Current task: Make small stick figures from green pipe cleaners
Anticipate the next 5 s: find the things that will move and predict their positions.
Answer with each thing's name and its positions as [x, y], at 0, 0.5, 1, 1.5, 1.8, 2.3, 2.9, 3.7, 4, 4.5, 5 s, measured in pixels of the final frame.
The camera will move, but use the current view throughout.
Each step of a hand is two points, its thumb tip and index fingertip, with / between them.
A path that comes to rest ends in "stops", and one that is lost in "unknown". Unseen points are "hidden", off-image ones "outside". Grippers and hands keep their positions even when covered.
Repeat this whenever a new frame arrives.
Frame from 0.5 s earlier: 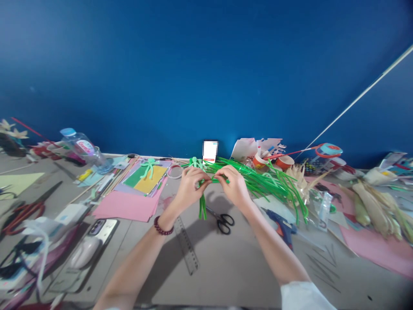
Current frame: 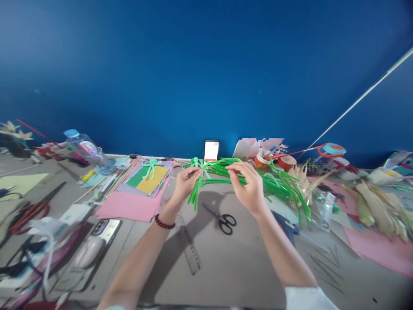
green pipe cleaner stick figure: [199, 183] [199, 180] [201, 182] [202, 183] [203, 185] [206, 189] [210, 195] [210, 195] [210, 195] [209, 196] [216, 186]
black-handled scissors: [221, 220] [221, 220] [220, 219] [227, 220] [246, 204] [227, 188] [223, 193] [224, 194] [225, 195] [226, 194] [225, 197]
left hand: [203, 171]/[202, 174] [201, 171]/[200, 169] [202, 174]/[202, 170] [204, 175]/[203, 173] [204, 175]/[201, 171] [208, 180]/[203, 180] [215, 185]/[208, 183] [216, 186]/[205, 184] [215, 187]/[203, 184] [214, 186]/[207, 182] [217, 185]/[213, 184]
right hand: [233, 172]/[226, 171] [219, 200]/[222, 205] [222, 226]/[225, 222] [236, 226]/[234, 224] [244, 209]/[246, 206] [227, 194]/[226, 189] [220, 198]/[224, 195] [221, 199]/[229, 200] [223, 200]/[229, 202] stops

